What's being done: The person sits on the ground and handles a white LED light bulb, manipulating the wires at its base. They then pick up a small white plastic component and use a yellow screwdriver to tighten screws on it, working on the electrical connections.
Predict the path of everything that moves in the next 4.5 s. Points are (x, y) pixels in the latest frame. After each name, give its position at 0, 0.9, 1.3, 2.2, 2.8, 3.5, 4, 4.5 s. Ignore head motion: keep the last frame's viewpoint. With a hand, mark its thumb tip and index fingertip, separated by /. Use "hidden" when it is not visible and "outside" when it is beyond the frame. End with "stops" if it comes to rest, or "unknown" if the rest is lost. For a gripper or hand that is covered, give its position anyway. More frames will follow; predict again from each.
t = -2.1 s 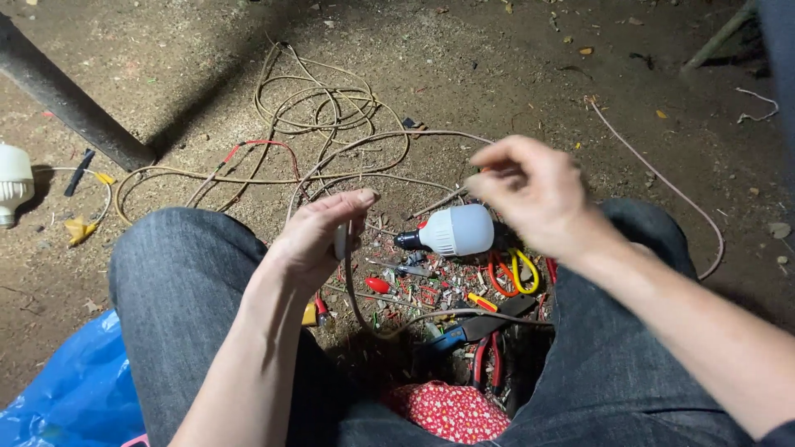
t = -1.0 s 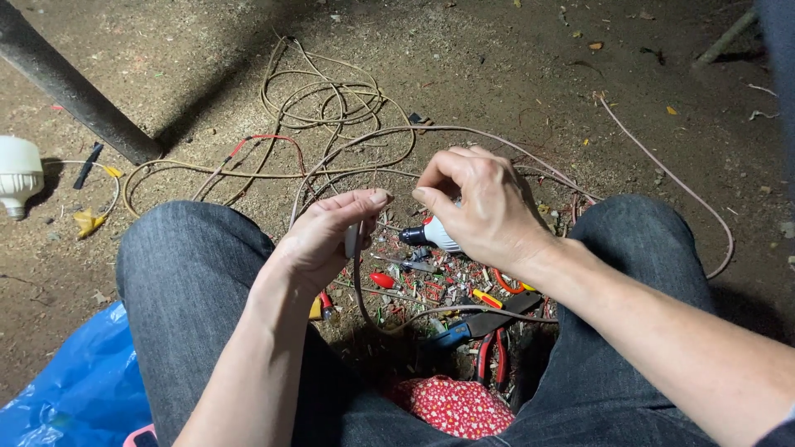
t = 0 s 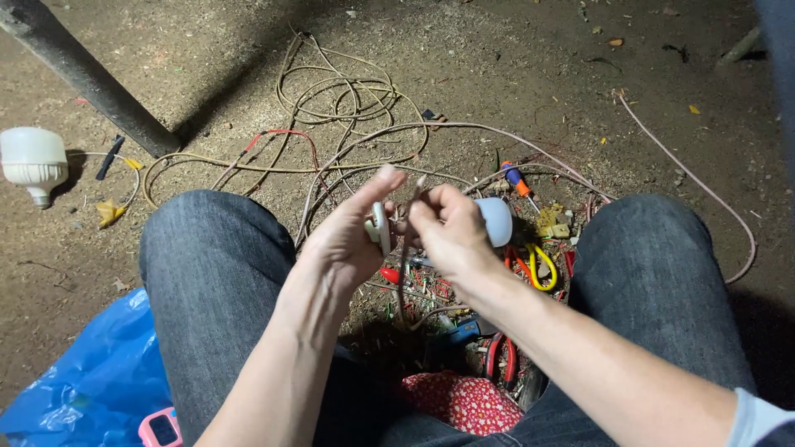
small white plastic switch: (380, 227) (382, 198) (381, 199) (384, 202) (384, 201) (388, 204) (390, 204) (395, 205)
pinkish electrical cable: (404, 258) (400, 237) (398, 252) (402, 247) (403, 243) stops
left hand: (392, 165)/(400, 179) (365, 188)/(378, 172) (369, 187)/(385, 171) (372, 188)/(390, 171) (373, 187)/(386, 169) (375, 191)/(384, 182) (381, 191)/(390, 184) (382, 192)/(395, 178)
right hand: (417, 208)/(413, 205) (411, 241)/(402, 259) (408, 250)/(396, 269) (410, 245)/(395, 262) (416, 242)/(401, 261) (417, 238)/(405, 259) (416, 239)/(406, 257) (412, 247)/(409, 261)

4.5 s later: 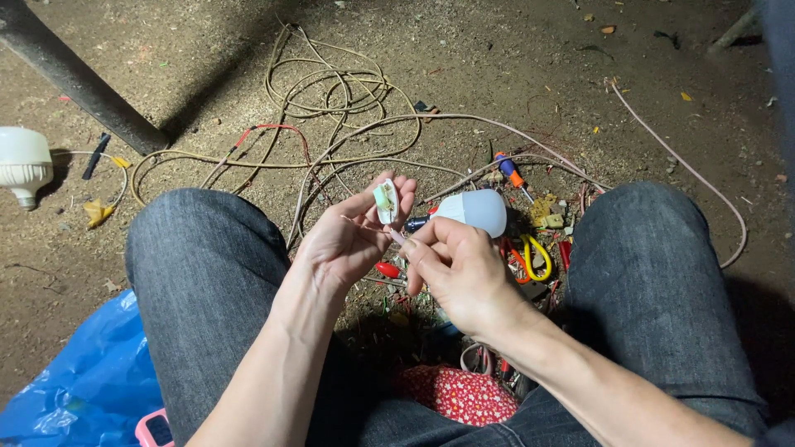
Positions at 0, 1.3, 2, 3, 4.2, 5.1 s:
small white plastic switch: (386, 201) (387, 197) (389, 192) (403, 196) stops
pinkish electrical cable: (399, 238) (408, 237) (414, 234) (426, 230) (420, 233) (414, 237)
left hand: (373, 189)/(387, 174) (376, 187)/(388, 160) (377, 185)/(380, 166) (388, 189)/(394, 169) (390, 197)/(394, 181) (389, 198)/(391, 180)
right hand: (404, 244)/(401, 259) (416, 241)/(411, 260) (424, 235)/(418, 255) (434, 233)/(430, 253) (427, 240)/(424, 260) (418, 245)/(416, 260)

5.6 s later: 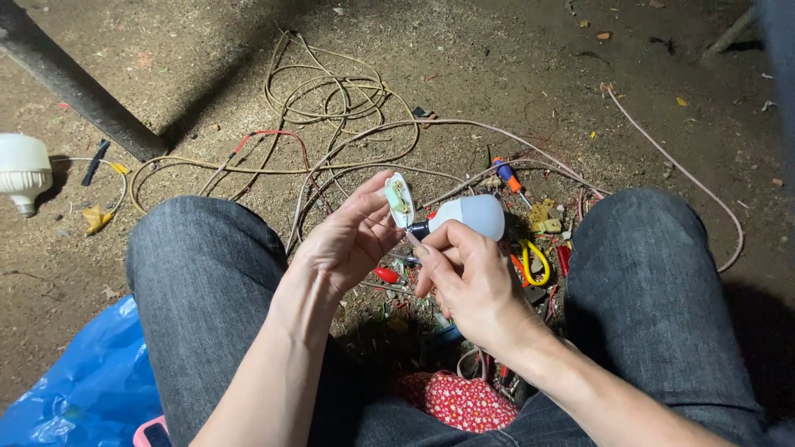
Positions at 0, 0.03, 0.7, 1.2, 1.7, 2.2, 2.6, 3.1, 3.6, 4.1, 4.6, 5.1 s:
pinkish electrical cable: (414, 241) (413, 241) (418, 240) (418, 230) (409, 232) (408, 233) (408, 231) (404, 230) (400, 230) (399, 231) (403, 231) (406, 230)
left hand: (385, 195)/(387, 173) (384, 195)/(386, 173) (385, 183)/(393, 167) (387, 185)/(398, 157) (385, 188)/(399, 157) (385, 189)/(399, 161) (387, 189)/(403, 162) (388, 192)/(402, 165) (385, 190)/(399, 164) (386, 186)/(400, 160) stops
right hand: (420, 250)/(416, 259) (421, 250)/(416, 258) (425, 249)/(416, 235) (418, 228)/(412, 235) (409, 232)/(407, 241) (407, 235)/(407, 241) (407, 232)/(405, 241) (403, 229)/(399, 238) (399, 232)/(398, 240) (398, 235)/(399, 243) (400, 228)/(403, 238) (406, 228)/(402, 239)

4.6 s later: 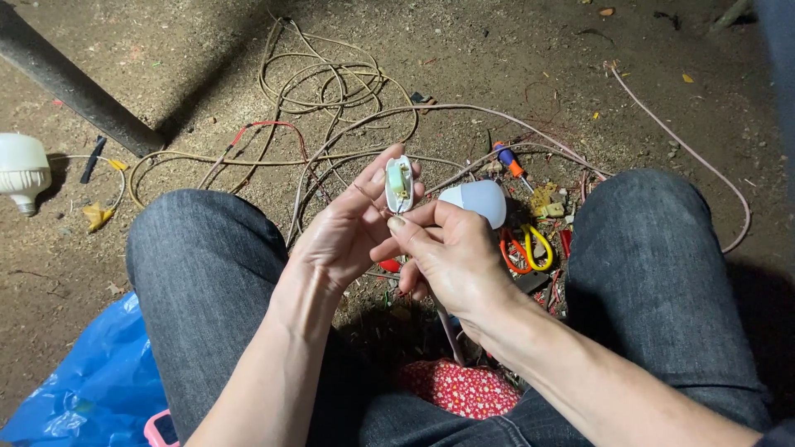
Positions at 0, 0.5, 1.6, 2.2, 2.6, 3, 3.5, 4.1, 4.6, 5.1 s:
small white plastic switch: (399, 184) (398, 182) (404, 170) (401, 169) (401, 167) (402, 169) (404, 170) (401, 176) (400, 181) (406, 192)
pinkish electrical cable: (397, 221) (401, 220) (413, 213) (406, 213) (407, 211) (406, 209) (409, 211) (426, 262) (418, 260) (415, 260)
left hand: (382, 173)/(396, 145) (379, 174)/(393, 144) (393, 190)/(397, 127) (390, 183)/(394, 129) (380, 169)/(394, 126) (385, 173)/(397, 136) (389, 176)/(400, 137) (383, 178)/(396, 140) (384, 182)/(397, 147) (391, 194)/(406, 167)
right hand: (394, 218)/(398, 228) (400, 217)/(398, 229) (412, 217)/(407, 215) (408, 215)/(415, 213) (404, 214)/(415, 210) (404, 212)/(416, 209) (408, 213)/(426, 201) (414, 224)/(448, 201) (439, 237)/(429, 233) (508, 302)/(504, 279)

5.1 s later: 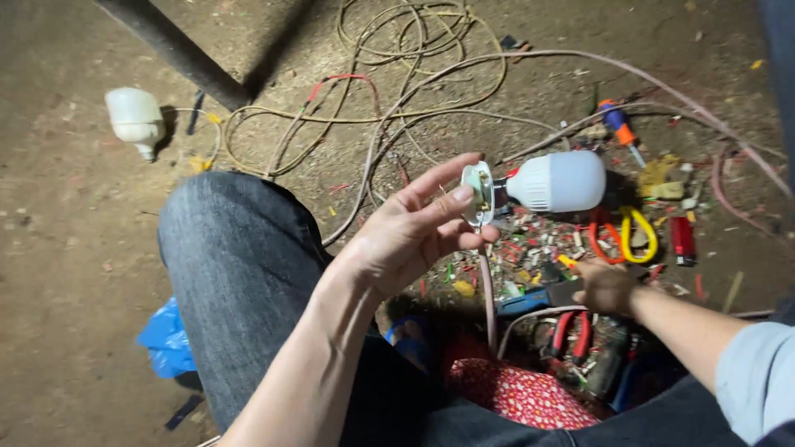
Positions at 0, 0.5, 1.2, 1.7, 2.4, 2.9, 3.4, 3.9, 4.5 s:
small white plastic switch: (478, 192) (471, 192) (446, 195) (439, 200) (469, 199) (486, 196) (479, 195) (484, 197) (488, 197)
pinkish electrical cable: (487, 276) (484, 266) (465, 271) (458, 279) (485, 284) (498, 287) stops
yellow and red screwdriver: (568, 262) (589, 254) (564, 281) (557, 280) (568, 228) (637, 146) (628, 151) (617, 166) (620, 157)
left hand: (461, 197)/(479, 159) (453, 191)/(470, 160) (432, 196)/(442, 161) (424, 202)/(435, 168) (454, 204)/(464, 162) (470, 201)/(478, 149) (463, 206)/(472, 149) (467, 203)/(477, 148) (471, 203)/(479, 147)
right hand: (580, 299)/(577, 272) (588, 286)/(602, 291) (561, 317)/(568, 306) (548, 316)/(560, 321) (573, 231)/(560, 230) (648, 137)/(654, 133) (612, 147)/(620, 143) (577, 178)/(571, 172) (587, 165)/(583, 162)

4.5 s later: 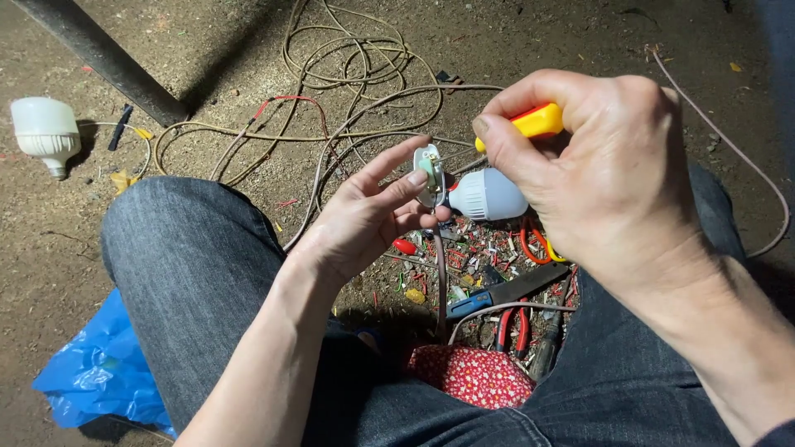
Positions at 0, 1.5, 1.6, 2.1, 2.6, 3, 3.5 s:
small white plastic switch: (430, 175) (424, 175) (424, 174) (423, 173) (421, 172) (417, 173) (402, 165)
pinkish electrical cable: (440, 253) (440, 251) (440, 250) (439, 252) (437, 251) (435, 249) (429, 240)
yellow and red screwdriver: (517, 128) (516, 132) (517, 130) (520, 123) (516, 129) (538, 106) (511, 128)
left hand: (413, 177)/(423, 134) (404, 178)/(417, 142) (404, 177)/(417, 141) (404, 176)/(418, 138) (403, 175)/(415, 137) (399, 175)/(411, 143) (383, 169)/(397, 136)
right hand: (489, 131)/(487, 129) (490, 137)/(489, 135) (490, 135)/(488, 130) (496, 122)/(495, 118) (485, 132)/(487, 132) (514, 108)/(517, 98) (465, 125)/(489, 150)

